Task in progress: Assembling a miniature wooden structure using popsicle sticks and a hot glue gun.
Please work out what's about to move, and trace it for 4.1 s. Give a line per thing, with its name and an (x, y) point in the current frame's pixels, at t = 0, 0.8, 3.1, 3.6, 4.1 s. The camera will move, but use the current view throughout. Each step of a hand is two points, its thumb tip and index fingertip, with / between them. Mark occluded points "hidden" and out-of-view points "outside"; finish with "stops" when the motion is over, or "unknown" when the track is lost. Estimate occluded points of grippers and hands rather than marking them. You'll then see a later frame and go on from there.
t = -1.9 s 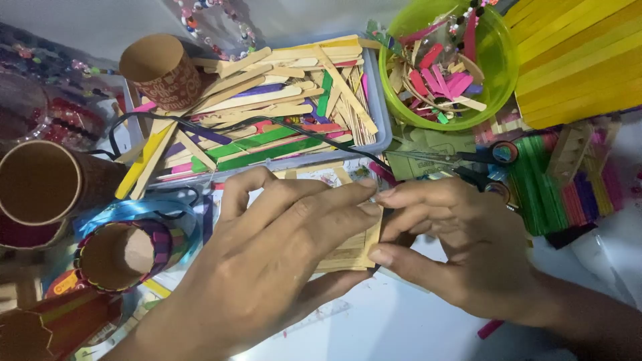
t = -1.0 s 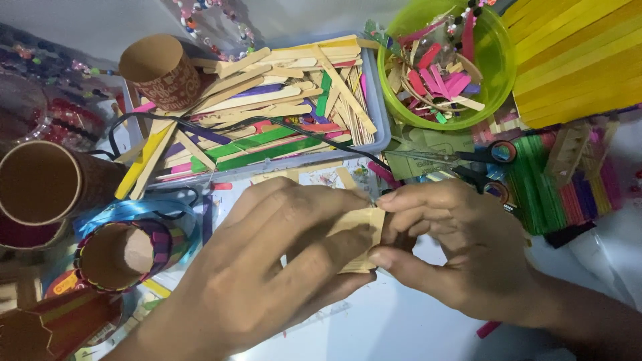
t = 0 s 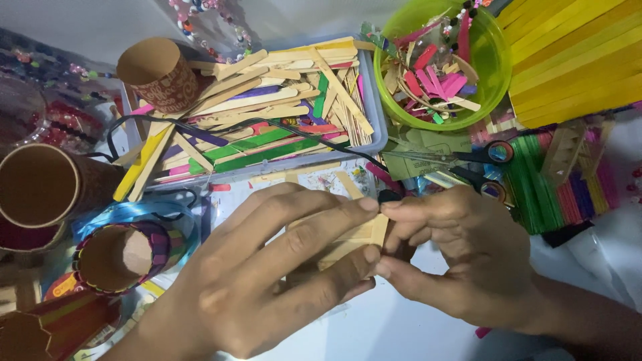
miniature popsicle-stick structure: (331, 246) (333, 249) (313, 266) hidden hidden
short plain popsicle stick piece: (377, 239) (379, 242) (368, 267) hidden hidden
left hand: (368, 275)/(366, 254) (368, 281)/(373, 252) (348, 294)/(367, 264) unknown
right hand: (380, 267)/(392, 210) (382, 277)/(392, 215) (495, 191)/(468, 156) (479, 205)/(458, 176) (470, 197)/(461, 177)

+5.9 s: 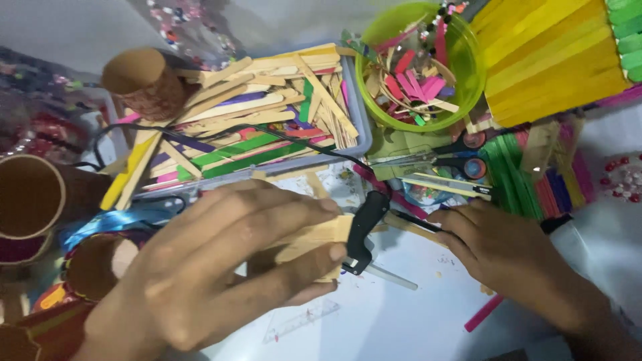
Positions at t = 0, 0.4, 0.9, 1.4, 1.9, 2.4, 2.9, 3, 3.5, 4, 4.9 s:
miniature popsicle-stick structure: (299, 244) (282, 269) (284, 281) (299, 267) (300, 269) (303, 267) (304, 269) stops
short plain popsicle stick piece: (340, 241) (337, 257) (346, 269) (353, 262) (357, 264) stops
dark green pencil: (426, 226) (507, 269) (444, 276) (459, 309) (448, 307) stops
left hand: (325, 282)/(338, 249) (325, 291)/(332, 265) (339, 301)/(334, 286) (346, 289)/(342, 282) (336, 296)/(346, 284) (340, 296)/(348, 284) (338, 295)/(347, 285) (339, 299)/(351, 286) (339, 293)/(348, 284) (340, 300)/(349, 286) (343, 295)/(351, 285)
right hand: (439, 241)/(430, 223) (508, 276)/(475, 261) (478, 306)/(489, 287) (435, 324)/(405, 287) (419, 314)/(396, 286) (407, 307)/(390, 286) (411, 304)/(390, 285) (409, 303)/(389, 285) (410, 302)/(392, 283) (402, 301)/(388, 287) (408, 306)/(391, 289)

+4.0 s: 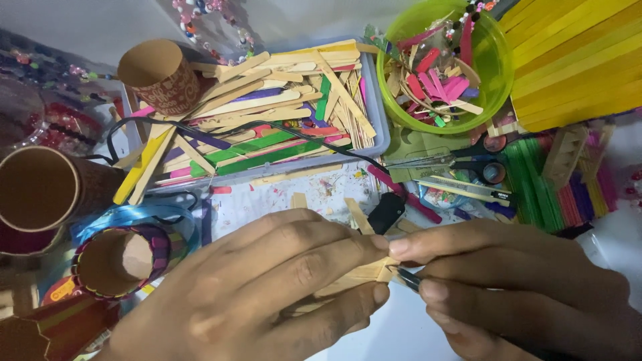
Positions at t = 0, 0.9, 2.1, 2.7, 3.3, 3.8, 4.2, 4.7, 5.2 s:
miniature popsicle-stick structure: (341, 276) (343, 276) (341, 277) (342, 277) (343, 275) (325, 252) (279, 223) (245, 201) (245, 201)
short plain popsicle stick piece: (386, 271) (387, 272) (387, 270) (389, 273) (389, 272) (402, 270) (391, 272) (356, 241) (334, 228)
dark green pencil: (485, 322) (488, 322) (490, 326) hidden (490, 283) hidden hidden (484, 272) (451, 252)
left hand: (369, 306)/(379, 292) (371, 301)/(380, 291) (369, 305)/(382, 289) (367, 317)/(378, 275) (373, 312)/(380, 268) (351, 276)/(346, 244) (261, 241)/(280, 213) (340, 267)/(351, 243) (320, 248)/(323, 228)
right hand: (430, 310)/(416, 294) (436, 315)/(419, 296) (438, 309)/(417, 294) (507, 306)/(446, 280) (404, 278)/(399, 248) (422, 263)/(437, 235) (410, 262)/(421, 240) (387, 250)/(386, 232) (489, 225)/(420, 199)

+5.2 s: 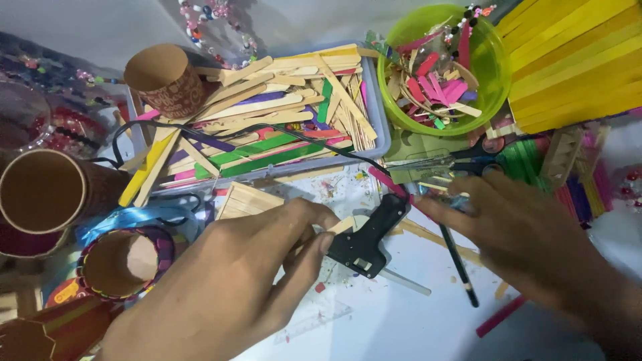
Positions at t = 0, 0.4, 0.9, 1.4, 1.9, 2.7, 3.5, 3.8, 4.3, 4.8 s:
short plain popsicle stick piece: (337, 229) (337, 230) (346, 246) (339, 237) (339, 226) (350, 219) stops
dark green pencil: (451, 251) (434, 220) stops
black-handled scissors: (454, 160) (452, 161) (456, 163) (462, 278) (346, 235) (369, 219) (369, 222) stops
left hand: (323, 248)/(326, 229) (324, 247)/(323, 233) (330, 262)/(337, 240) (320, 256)/(332, 229) (322, 246)/(335, 222) (333, 237)/(350, 213) stops
right hand: (488, 226)/(420, 200) (495, 209)/(459, 162) (486, 180)/(467, 154) (451, 324)/(433, 216) (371, 356)/(350, 243) (364, 339)/(357, 242) (364, 336)/(356, 238) (361, 337)/(353, 235) (363, 336)/(355, 242) (361, 334)/(357, 245)

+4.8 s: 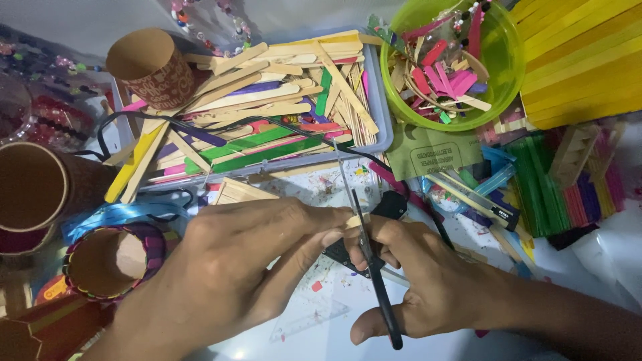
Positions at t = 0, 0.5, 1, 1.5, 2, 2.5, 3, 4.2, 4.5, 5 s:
short plain popsicle stick piece: (350, 223) (350, 220) (349, 220) (349, 222) (349, 224) (352, 228) (353, 230) (328, 214) (327, 215) (314, 217)
black-handled scissors: (366, 241) (365, 238) (365, 237) (365, 236) (366, 239) (368, 239) (368, 241) (479, 203) (441, 212) (441, 212)
sandpaper square, black with green back: (435, 150) (435, 150) (435, 150) (435, 150) (435, 150) (435, 150) (435, 150) (435, 150) (426, 156) (441, 243)
left hand: (331, 244)/(348, 220) (330, 243)/(347, 220) (330, 242)/(345, 219) (329, 244)/(343, 221) (328, 247)/(345, 223) (330, 247)/(350, 222) (329, 250)/(352, 224) (326, 235)/(330, 204) (322, 234)/(323, 210) (310, 225)/(308, 218)
right hand: (359, 342)/(358, 247) (358, 338)/(357, 248) (354, 334)/(360, 255) (353, 333)/(358, 252) (359, 342)/(354, 242) (357, 337)/(363, 250) (357, 335)/(364, 252) (519, 222)/(493, 175) (431, 176)/(428, 146) (493, 245)/(441, 210)

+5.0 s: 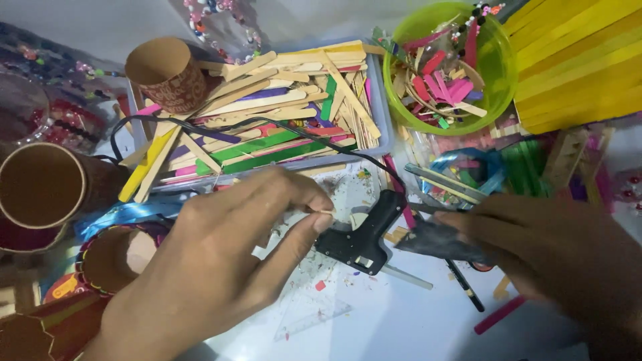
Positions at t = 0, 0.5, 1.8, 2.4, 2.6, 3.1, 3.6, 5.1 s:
short plain popsicle stick piece: (325, 213) (356, 233) (457, 218) (441, 234) (438, 225) (427, 227) (395, 238) hidden
sandpaper square, black with green back: (441, 241) (410, 243) (439, 243) (438, 246) (439, 250) (395, 272) (383, 281) (378, 282)
black hot glue gun: (362, 239) (362, 239) (331, 212) stops
left hand: (321, 220)/(319, 213) (347, 245)/(335, 235) (351, 264)/(348, 256) (410, 267)/(410, 255) (421, 260)/(427, 249) (389, 279)/(377, 291) (366, 286)/(372, 275) (363, 302)/(361, 294)
right hand: (491, 245)/(440, 212) (362, 245)/(364, 226) (453, 222)/(447, 225) (440, 248)/(457, 230) (434, 239)/(450, 202) (427, 240)/(438, 214) (388, 244)/(385, 233) (368, 260)/(380, 270)

